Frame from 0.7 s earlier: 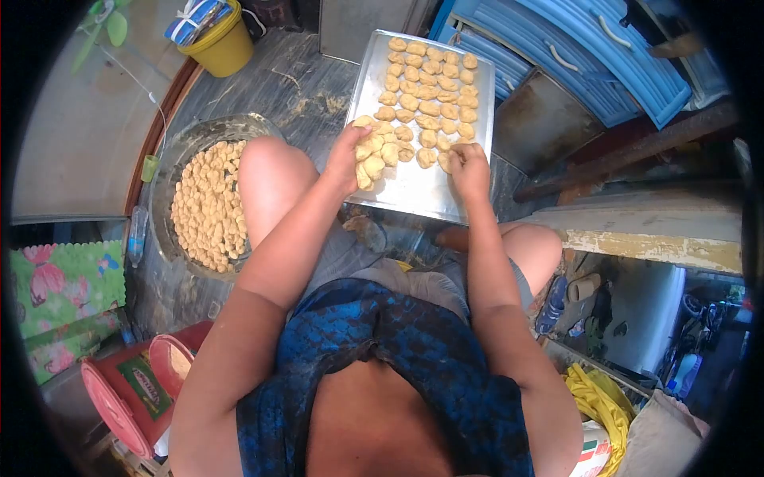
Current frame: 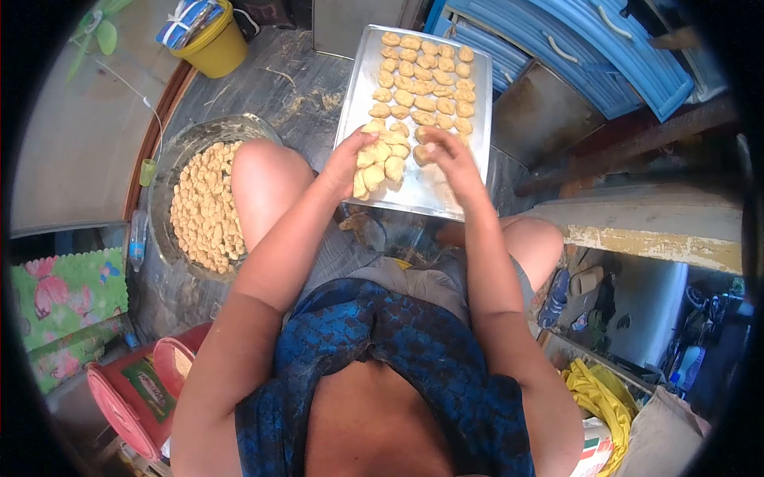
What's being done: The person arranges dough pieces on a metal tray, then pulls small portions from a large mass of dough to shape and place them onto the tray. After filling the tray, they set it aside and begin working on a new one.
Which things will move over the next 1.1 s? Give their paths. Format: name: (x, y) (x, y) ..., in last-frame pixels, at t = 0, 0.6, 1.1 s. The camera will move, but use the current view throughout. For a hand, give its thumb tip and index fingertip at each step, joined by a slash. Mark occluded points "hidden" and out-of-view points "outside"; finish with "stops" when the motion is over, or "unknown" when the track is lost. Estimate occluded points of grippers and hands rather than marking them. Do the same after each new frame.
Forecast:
small yellow dough piece: hidden (411, 155) (480, 158)
left hand: (377, 135)/(392, 130) (394, 144)/(403, 136) (387, 137)/(394, 129)
right hand: (426, 150)/(424, 133) (423, 159)/(419, 146) (480, 163)/(486, 157)

